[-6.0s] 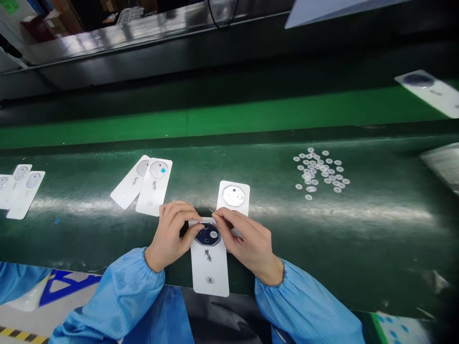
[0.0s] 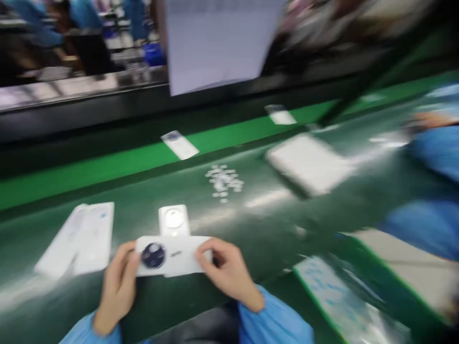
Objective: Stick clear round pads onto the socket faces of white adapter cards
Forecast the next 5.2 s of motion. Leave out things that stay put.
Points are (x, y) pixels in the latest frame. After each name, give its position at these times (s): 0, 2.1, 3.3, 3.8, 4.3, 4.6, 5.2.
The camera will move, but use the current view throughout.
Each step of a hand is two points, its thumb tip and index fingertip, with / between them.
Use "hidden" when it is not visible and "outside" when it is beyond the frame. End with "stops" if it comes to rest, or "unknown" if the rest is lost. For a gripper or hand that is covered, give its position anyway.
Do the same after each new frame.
white card with dark round face: (174, 256) (368, 161) (358, 162) stops
white card with grey round face: (174, 229) (174, 229) hidden hidden (159, 257) stops
left hand: (144, 251)/(144, 246) (159, 260)/(162, 258) unknown
right hand: (191, 260)/(193, 265) (405, 150)/(390, 162) (216, 242)/(219, 244) unknown

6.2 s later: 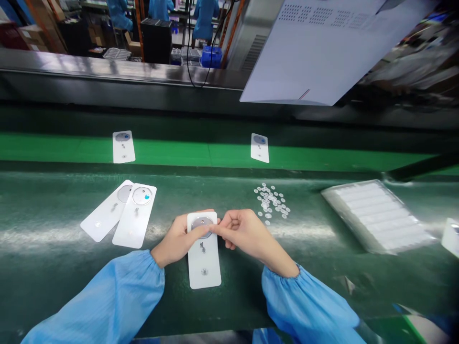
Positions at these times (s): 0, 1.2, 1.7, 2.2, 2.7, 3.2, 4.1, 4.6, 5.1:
white card with grey round face: (204, 249) (135, 122) stops
white card with grey round face: (123, 146) hidden hidden (211, 204) (199, 251) (203, 261) (209, 260) (210, 264) (213, 259)
right hand: (204, 229)/(220, 233) (193, 193)/(192, 194) (194, 202)/(195, 199) (205, 198)/(196, 196) (199, 227)/(194, 235) (203, 224)/(194, 218) (209, 227)/(197, 221) (208, 228)/(200, 226) (256, 231)/(248, 231)

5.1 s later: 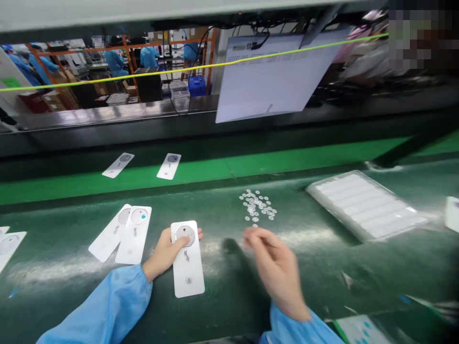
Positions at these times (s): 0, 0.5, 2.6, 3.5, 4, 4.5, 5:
left hand: (192, 237)/(196, 228) (195, 234)/(196, 227) (195, 235)/(195, 233) (194, 243)/(194, 242) unknown
right hand: (231, 233)/(228, 235) (416, 319)/(412, 313) (190, 233)/(189, 230) (196, 237)/(196, 238) (193, 239)/(193, 238) (195, 240)/(198, 243) (199, 245)/(200, 251)

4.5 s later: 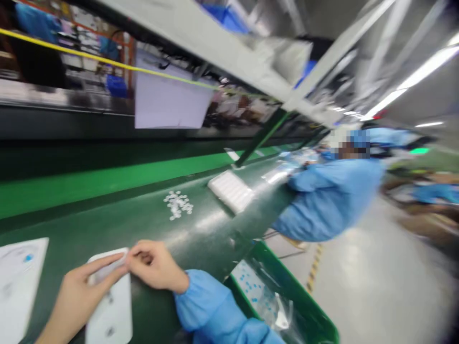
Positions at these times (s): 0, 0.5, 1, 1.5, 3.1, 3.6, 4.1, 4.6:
white card with grey round face: (99, 308) (95, 312) (94, 308) (90, 312) (86, 316) (80, 321) (84, 190) (50, 199)
right hand: (123, 266)/(128, 267) (128, 270)/(131, 276) (127, 269)/(130, 276) (128, 268)/(132, 279) (120, 266)/(131, 268) unknown

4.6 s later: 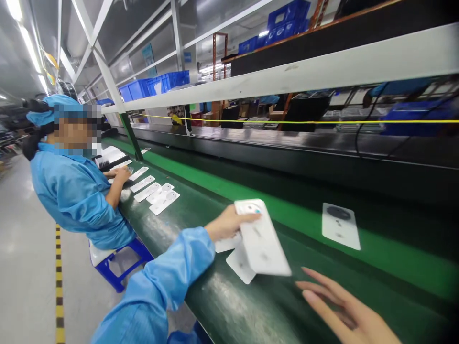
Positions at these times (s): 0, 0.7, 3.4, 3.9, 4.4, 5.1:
white card with grey round face: (261, 237) (321, 315) hidden hidden outside (357, 343)
left hand: (267, 216)/(263, 218) (340, 307)/(340, 293) unknown
right hand: (304, 294)/(305, 274) (359, 331)/(335, 305) outside outside outside outside

